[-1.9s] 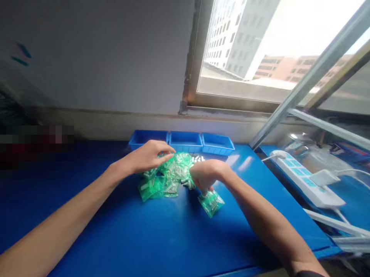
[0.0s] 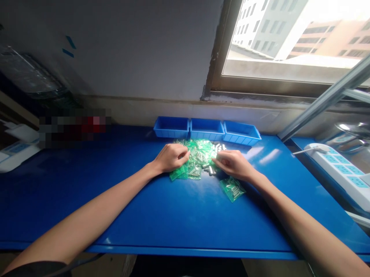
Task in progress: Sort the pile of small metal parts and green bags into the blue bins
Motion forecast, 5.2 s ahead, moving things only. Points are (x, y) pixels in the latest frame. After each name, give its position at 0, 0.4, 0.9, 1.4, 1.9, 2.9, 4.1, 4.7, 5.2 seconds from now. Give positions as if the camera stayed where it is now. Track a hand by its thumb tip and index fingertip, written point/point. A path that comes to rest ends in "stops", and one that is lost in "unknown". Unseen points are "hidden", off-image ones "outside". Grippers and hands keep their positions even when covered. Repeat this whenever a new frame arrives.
green bag of metal parts: (232, 189) (232, 189) (231, 179) (219, 164) stops
green bag of metal parts: hidden hidden (208, 152) (214, 146) (233, 130) hidden hidden hidden hidden
green bag of metal parts: hidden hidden hidden hidden (204, 148) (216, 143) hidden hidden hidden
green bag of metal parts: hidden hidden hidden hidden hidden hidden (205, 150) (217, 146) (234, 130)
left hand: (189, 153)/(180, 160) (192, 148)/(181, 154) (217, 153)/(211, 154) (220, 147)/(211, 148) (201, 151)/(204, 146) (214, 138)/(213, 137) (202, 149)/(210, 148) (215, 142)/(217, 139) (199, 148)/(201, 144)
right hand: (213, 160)/(227, 166) (223, 178)/(235, 170) (223, 174)/(226, 166) (222, 150)/(227, 147) (235, 137)/(239, 124) (223, 150)/(221, 144) (230, 141)/(226, 137) (227, 148)/(223, 146) (240, 137)/(239, 128)

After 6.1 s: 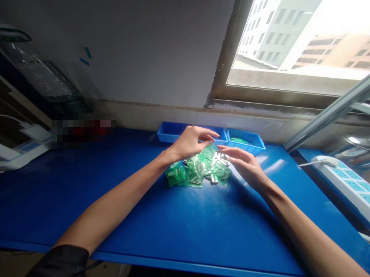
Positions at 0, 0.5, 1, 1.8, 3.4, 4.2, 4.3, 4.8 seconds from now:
green bag of metal parts: (209, 153) (220, 159) (234, 138) hidden hidden hidden hidden hidden
green bag of metal parts: hidden hidden hidden hidden (180, 150) (202, 142) (205, 142) (217, 148)
left hand: (214, 142)/(221, 138) (214, 152)/(219, 147) (197, 161)/(203, 151) (200, 158)/(204, 149) (182, 152)/(186, 151) (203, 142)/(206, 139) (205, 143)/(206, 139) (214, 150)/(216, 145)
right hand: (227, 159)/(223, 153) (228, 154)/(225, 157) (240, 148)/(241, 141) (230, 153)/(228, 151) (225, 157)/(222, 156) (235, 149)/(234, 146) (235, 148)/(234, 145) (226, 152)/(223, 152)

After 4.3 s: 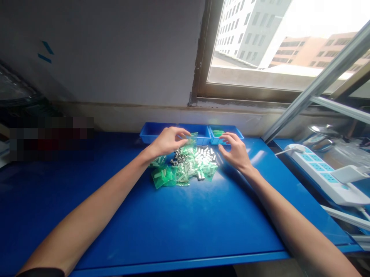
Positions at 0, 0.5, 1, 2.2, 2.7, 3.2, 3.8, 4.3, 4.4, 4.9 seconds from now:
green bag of metal parts: (190, 141) (201, 146) (216, 133) hidden hidden hidden hidden hidden hidden hidden
green bag of metal parts: (158, 162) (158, 162) (158, 162) (159, 161) (174, 147) (205, 148) (219, 131) hidden hidden hidden
green bag of metal parts: (164, 178) (164, 178) (164, 178) (164, 178) (164, 178) (164, 178) (164, 178) (161, 175) (162, 173) (177, 152)
left hand: (190, 142)/(191, 138) (198, 147)/(200, 142) (175, 152)/(180, 150) (163, 165)/(168, 152) (177, 146)/(176, 143) (204, 145)/(200, 140) (194, 168)/(195, 150) (168, 177)/(187, 147) (169, 177)/(188, 147) (180, 154)/(184, 141)
right hand: (219, 144)/(218, 141) (210, 149)/(207, 149) (221, 143)/(222, 132) (211, 151)/(208, 149) (210, 153)/(207, 152) (213, 149)/(210, 151) (219, 144)/(217, 137) (209, 152)/(207, 146) (210, 152)/(207, 146) (186, 184)/(180, 168)

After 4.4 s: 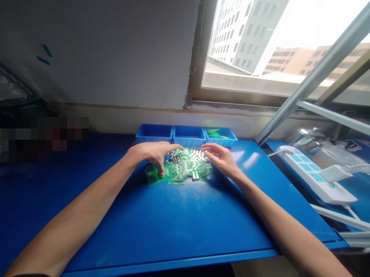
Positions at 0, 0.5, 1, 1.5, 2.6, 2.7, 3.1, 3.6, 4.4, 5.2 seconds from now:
green bag of metal parts: (157, 174) (171, 152) (183, 152) (185, 146) (216, 133) hidden hidden hidden hidden hidden
green bag of metal parts: (176, 175) (176, 175) (176, 175) (176, 175) (181, 184) (182, 183) (183, 180) (193, 161) (207, 137) hidden
left hand: (164, 178)/(183, 149) (174, 154)/(179, 142) (187, 147)/(182, 144) (189, 140)/(185, 134) (184, 187)/(186, 176) (185, 186)/(187, 176) (184, 182)/(184, 174) (189, 165)/(187, 158) (192, 149)/(192, 142) (188, 151)/(189, 153)
right hand: (204, 153)/(202, 148) (181, 184)/(175, 168) (192, 171)/(183, 167) (195, 160)/(195, 147) (218, 141)/(215, 139) (217, 142)/(214, 140) (216, 143)/(213, 141) (207, 151)/(206, 150) (209, 149)/(209, 142) (211, 148)/(209, 136)

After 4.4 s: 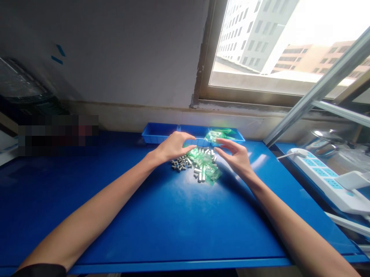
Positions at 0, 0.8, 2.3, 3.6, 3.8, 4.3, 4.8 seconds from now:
green bag of metal parts: (195, 155) (195, 154) (223, 131) hidden hidden hidden hidden
green bag of metal parts: (205, 161) (205, 161) (204, 163) (202, 161) (200, 161) (203, 148) (213, 140)
left hand: (198, 149)/(198, 142) (193, 151)/(195, 152) (199, 160)/(202, 160) (197, 167)/(203, 164) (196, 164)/(202, 164) (202, 147)/(205, 145) (206, 152)/(207, 145)
right hand: (215, 149)/(215, 142) (217, 149)/(215, 136) (217, 149)/(210, 143) (225, 143)/(222, 135) (222, 144)/(222, 136) (216, 148)/(215, 136) (218, 144)/(218, 137)

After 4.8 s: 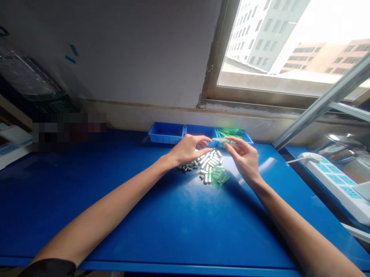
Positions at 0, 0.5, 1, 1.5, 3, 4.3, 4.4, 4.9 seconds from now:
green bag of metal parts: (220, 177) (220, 177) (219, 179) (220, 181) (232, 136) hidden hidden hidden
green bag of metal parts: (220, 141) (229, 134) hidden hidden hidden hidden hidden hidden
green bag of metal parts: hidden hidden (193, 150) (193, 150) (198, 152) (199, 153) (206, 146) (211, 152)
left hand: (213, 153)/(213, 146) (208, 180)/(210, 173) (207, 186)/(212, 176) (211, 183)/(211, 180) (205, 154)/(203, 149) (197, 147)/(205, 148) (201, 145)/(210, 142) (212, 151)/(216, 144)
right hand: (226, 145)/(226, 138) (229, 147)/(232, 137) (231, 146)/(233, 132) (230, 147)/(229, 135) (235, 143)/(235, 136) (227, 149)/(225, 138) (225, 150)/(223, 138) (217, 153)/(216, 148)

